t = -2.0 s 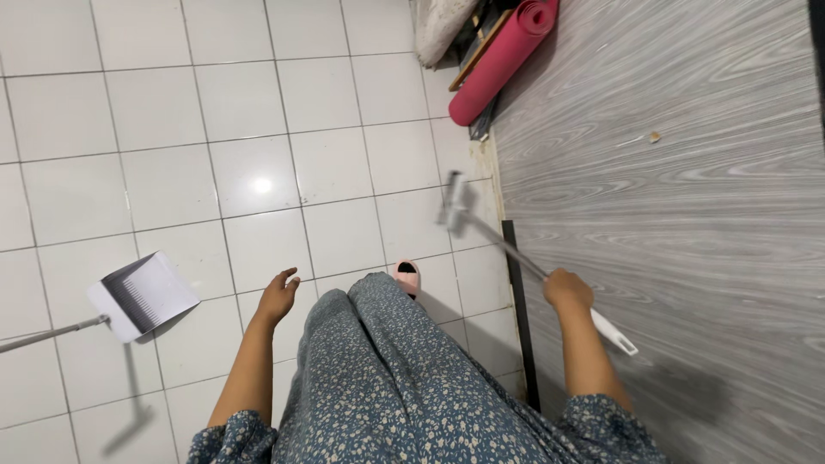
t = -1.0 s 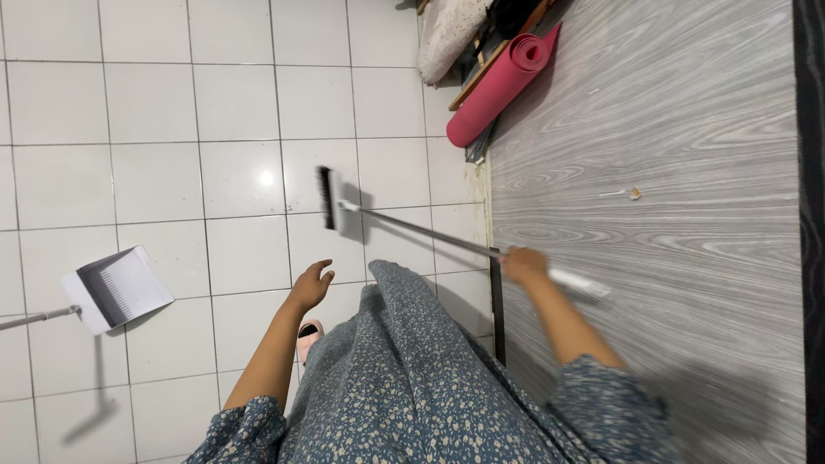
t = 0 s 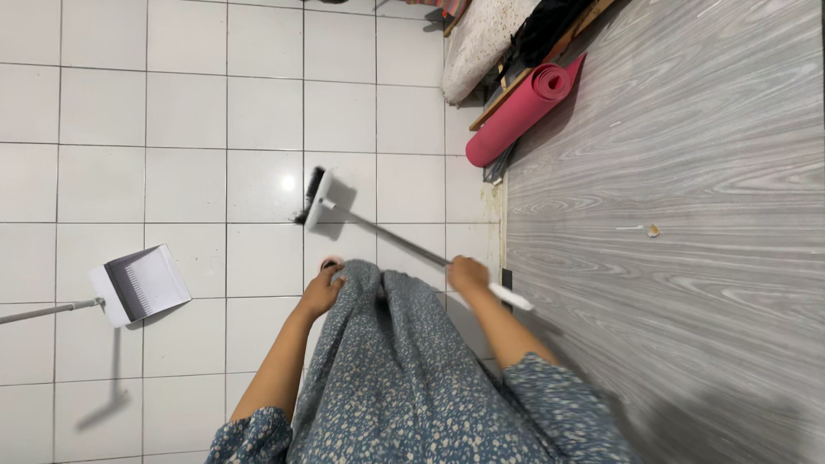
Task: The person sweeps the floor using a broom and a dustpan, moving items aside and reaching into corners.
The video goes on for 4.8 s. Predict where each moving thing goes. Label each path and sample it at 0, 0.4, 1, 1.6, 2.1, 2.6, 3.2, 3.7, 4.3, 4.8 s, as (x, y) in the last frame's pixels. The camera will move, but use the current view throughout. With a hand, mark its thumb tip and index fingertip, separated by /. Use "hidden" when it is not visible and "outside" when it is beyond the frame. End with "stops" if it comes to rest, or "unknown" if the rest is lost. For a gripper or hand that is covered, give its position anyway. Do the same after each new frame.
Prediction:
broom with metal pole and white grip: (397, 240) (536, 225) (379, 206) (485, 134) (385, 114) (443, 108) (479, 69) (437, 99) (428, 52) (370, 75)
left hand: (343, 276)/(341, 265) (323, 247)/(320, 240) (296, 220)/(298, 212) (287, 157)/(282, 143) (340, 112)/(334, 98) (340, 106)/(336, 96) (326, 115)/(321, 109) (324, 121)/(319, 117) (351, 93)/(346, 88) (297, 92)/(293, 91)
right hand: (448, 266)/(455, 268) (564, 251)/(565, 251) (425, 232)/(427, 233) (505, 154)/(507, 158) (444, 141)/(451, 141) (470, 155)/(467, 140) (479, 100)/(483, 104) (431, 137)/(434, 135) (447, 94)/(445, 88) (380, 107)/(383, 104)

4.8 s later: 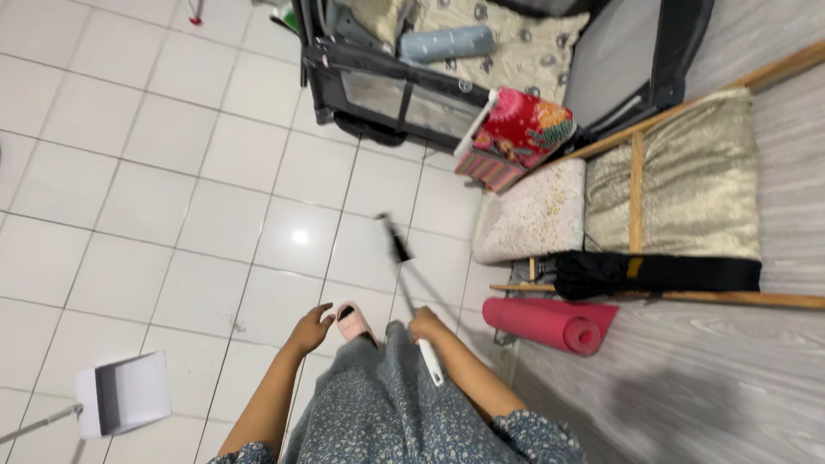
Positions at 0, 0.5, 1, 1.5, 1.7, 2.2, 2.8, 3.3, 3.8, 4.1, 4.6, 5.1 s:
broom with metal pole and white grip: (407, 295) (408, 243) (460, 235) (459, 202) (461, 189) (460, 210) (428, 278) (438, 200) (396, 287) (472, 265) (405, 275) (458, 226)
left hand: (334, 315)/(330, 303) (334, 275)/(333, 264) (352, 259)/(353, 250) (379, 231)/(380, 217) (379, 226)/(381, 215) (385, 238)/(385, 227) (375, 248)/(376, 234) (335, 271)/(334, 257) (343, 264)/(344, 251) (356, 263)/(357, 250) (347, 273)/(348, 260) (354, 258)/(354, 245)
right hand: (410, 336)/(414, 323) (423, 304)/(423, 297) (446, 290)/(449, 294) (441, 254)/(449, 256) (446, 230)/(454, 232) (451, 262)/(463, 249) (450, 333)/(450, 326) (440, 237)/(442, 238) (436, 350)/(439, 341) (483, 329)/(490, 318) (404, 314)/(409, 302) (469, 284)/(470, 268)

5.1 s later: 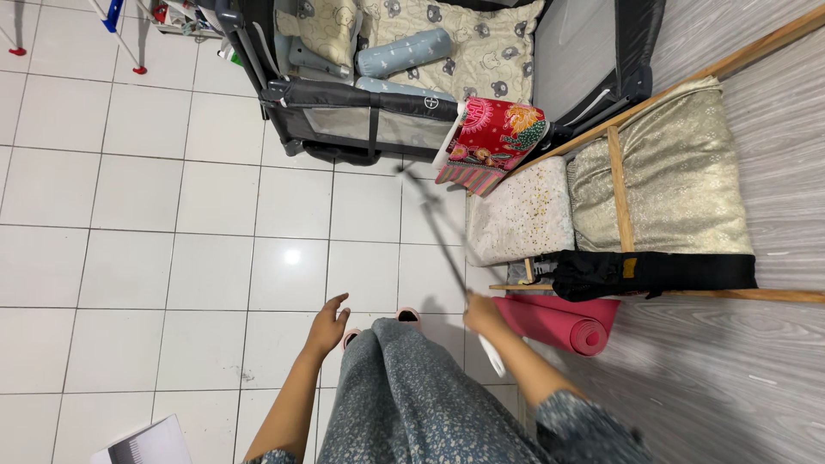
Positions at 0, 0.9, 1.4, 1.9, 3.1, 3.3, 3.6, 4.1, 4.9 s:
broom with metal pole and white grip: (446, 251) (453, 273) (495, 233) (475, 266) (451, 230) (448, 220) (448, 206) (445, 226) (422, 262)
left hand: (348, 309)/(346, 293) (386, 285)/(387, 269) (367, 293)/(365, 279) (388, 283)/(387, 270) (375, 303)/(374, 290) (374, 295)/(373, 282) (369, 278)/(369, 267) (370, 297)/(370, 286) (346, 317)/(345, 301)
right hand: (467, 309)/(465, 292) (452, 332)/(456, 314) (478, 263)/(480, 267) (470, 313)/(473, 311) (445, 289)/(455, 266) (445, 283)/(458, 267) (446, 260)/(457, 249) (443, 280)/(458, 265) (451, 306)/(451, 311)

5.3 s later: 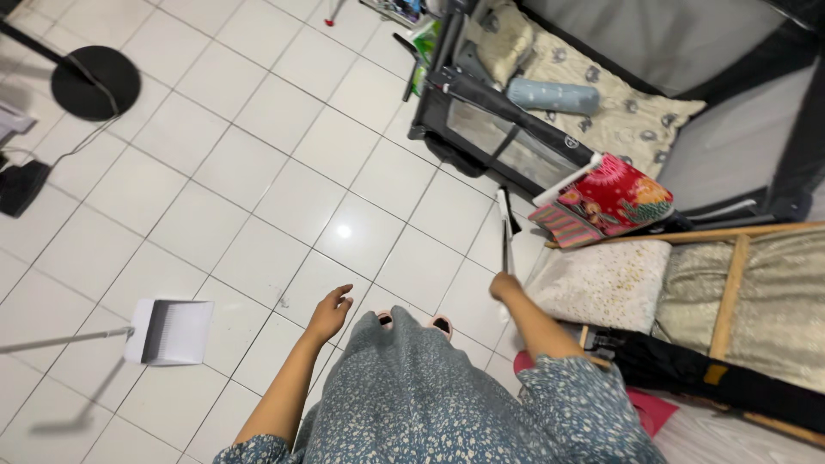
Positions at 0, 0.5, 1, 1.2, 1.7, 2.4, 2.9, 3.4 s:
broom with metal pole and white grip: (505, 251) (382, 250) (531, 315) (462, 325) (384, 284) outside (381, 311) (390, 421)
left hand: (350, 300)/(350, 286) (341, 297)/(341, 283) (337, 318)/(333, 305) (340, 336)/(334, 322) (342, 403)/(330, 389) (309, 463)/(297, 451) outside outside
right hand: (497, 288)/(498, 289) (415, 280)/(417, 284) (537, 340)/(546, 349) (483, 336)/(489, 344) (423, 291)/(421, 295) (418, 438)/(426, 442) (410, 309)/(419, 309) (443, 399)/(440, 393)

